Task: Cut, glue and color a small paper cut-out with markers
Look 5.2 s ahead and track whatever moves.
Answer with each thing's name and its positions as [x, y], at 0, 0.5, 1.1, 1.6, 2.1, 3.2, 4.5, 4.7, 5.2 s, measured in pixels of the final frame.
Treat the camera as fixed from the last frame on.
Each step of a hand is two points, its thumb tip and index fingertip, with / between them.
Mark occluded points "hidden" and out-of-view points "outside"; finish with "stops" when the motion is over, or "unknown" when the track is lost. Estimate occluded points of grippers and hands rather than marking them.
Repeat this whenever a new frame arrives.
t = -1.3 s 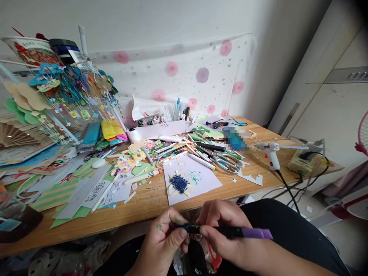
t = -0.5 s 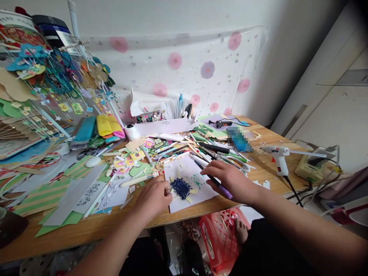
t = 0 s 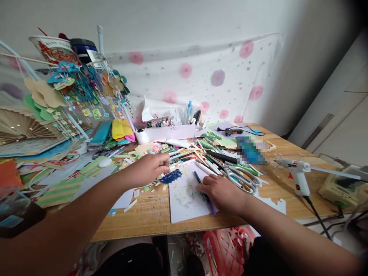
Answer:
blue and yellow paper cut-out: [171, 176] [182, 187] [194, 174] [180, 184] [177, 189] [187, 197] [186, 194] [187, 193] [188, 198]
left hand: [169, 168]/[165, 171] [183, 175]/[176, 173] [185, 168]/[186, 168] [178, 169]/[177, 170] [177, 173]/[177, 175] [192, 181]/[187, 181] [181, 182]/[178, 186] [182, 182]/[181, 187] [180, 185]/[187, 187]
right hand: [208, 191]/[197, 190] [193, 190]/[191, 164] [204, 186]/[204, 167] [194, 179]/[193, 166] [194, 190]/[191, 181] [205, 191]/[202, 183] [214, 166]/[210, 168] [212, 168]/[209, 168] [212, 169]/[209, 170]

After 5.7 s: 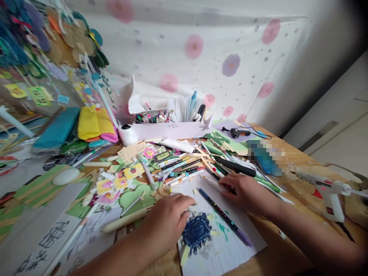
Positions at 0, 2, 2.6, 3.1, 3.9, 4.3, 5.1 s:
white marker with black bands: hidden hidden [221, 215] [231, 231] [228, 224] [228, 226] [229, 222]
white marker cap: hidden hidden [188, 218] [195, 238] [182, 234] stops
left hand: [187, 213]/[198, 209] [187, 213]/[191, 189] [195, 221]/[183, 231] [198, 244]/[190, 253] [180, 236]/[174, 250] stops
right hand: [225, 190]/[221, 189] [233, 195]/[240, 202] [226, 215]/[219, 211] [213, 238]/[206, 239] [202, 221]/[215, 230] [201, 224]/[214, 232] [204, 219]/[217, 228]

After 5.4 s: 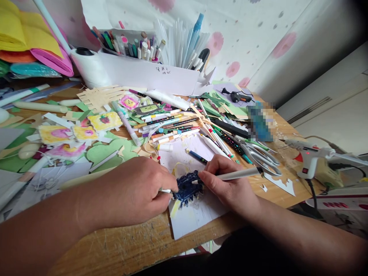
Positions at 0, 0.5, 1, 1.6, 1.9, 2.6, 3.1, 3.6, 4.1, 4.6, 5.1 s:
white marker with black bands: [228, 176] [227, 176] [226, 175] [226, 181] [226, 180] [300, 148] [272, 171] [268, 170] [253, 180] [266, 164] [252, 190]
white marker cap: [165, 191] [165, 191] [165, 192] [165, 191] [165, 191] [162, 175] [180, 171] [184, 168] [190, 176] [172, 163] hidden
left hand: [161, 194]/[157, 204] [164, 193]/[158, 202] [163, 193]/[158, 204] [164, 194]/[159, 204] [163, 194]/[160, 205] [171, 175]/[185, 174] [191, 176]/[187, 168] [197, 174]/[180, 169] [199, 179]/[181, 173] [177, 168]/[170, 174] [188, 244]/[187, 250]
right hand: [198, 173]/[209, 181] [197, 174]/[209, 181] [197, 174]/[210, 181] [196, 181]/[212, 188] [196, 178]/[210, 185] [276, 136]/[276, 143] [264, 166]/[265, 171] [261, 166]/[264, 169] [240, 185]/[246, 177] [253, 159]/[236, 158] [219, 191]/[230, 193]

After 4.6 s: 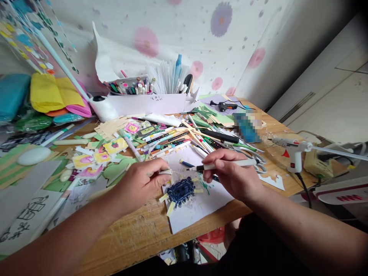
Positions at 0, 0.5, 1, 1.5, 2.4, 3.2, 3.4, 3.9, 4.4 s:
black marker with purple end: [191, 166] [191, 166] [191, 166] [191, 166] [191, 166] [191, 166] [191, 166] [209, 176] [214, 177]
white marker with black bands: [224, 165] [224, 186] [219, 192] [218, 191] [223, 177] [240, 151] [237, 153] [215, 151] [215, 151]
white marker cap: [165, 172] hidden hidden hidden [180, 192] hidden hidden hidden hidden
dark blue marker cap: [186, 164] [186, 164] [186, 164] [186, 164] [186, 164] [186, 164] [186, 164] [182, 180] [186, 196]
left hand: [169, 176]/[165, 181] [183, 235]/[183, 241] [179, 225]/[181, 230] [180, 223]/[180, 232] [184, 193]/[181, 200] [169, 176]/[173, 175] [168, 173]/[172, 173] [178, 184]/[180, 177] [190, 197]/[176, 213]
right hand: [214, 163]/[205, 163] [203, 191]/[213, 191] [199, 199]/[208, 197] [199, 198]/[208, 199] [221, 177]/[215, 178] [231, 152]/[222, 149] [231, 152]/[221, 152] [215, 178]/[214, 178] [223, 193]/[215, 180]

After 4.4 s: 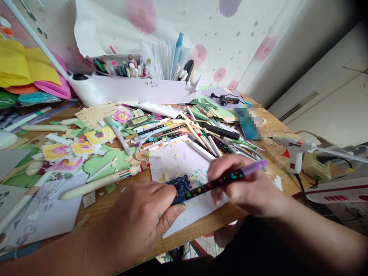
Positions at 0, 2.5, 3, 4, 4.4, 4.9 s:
black marker with purple end: [219, 182] [233, 183] [232, 182] [233, 180] stops
dark blue marker cap: [179, 199] [158, 182] hidden hidden hidden hidden
left hand: [184, 202]/[166, 218] [161, 179]/[160, 184] [164, 184]/[176, 183] stops
right hand: [226, 202]/[216, 183] [203, 185]/[213, 189] [202, 184]/[212, 189] [203, 182]/[214, 187] [203, 182]/[213, 186] [203, 179]/[213, 184]

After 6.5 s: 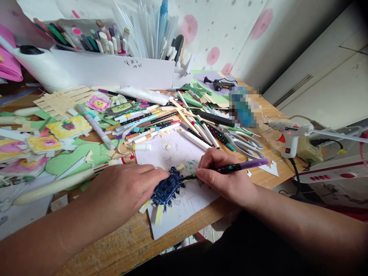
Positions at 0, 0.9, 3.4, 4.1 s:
black marker with purple end: [228, 169] [228, 170] [235, 201] [235, 207]
blue and yellow paper cut-out: [167, 188] [168, 187] hidden [175, 180]
right hand: [195, 172]/[207, 176] [198, 172]/[209, 177] [195, 207]/[210, 209] [196, 213]/[211, 215]

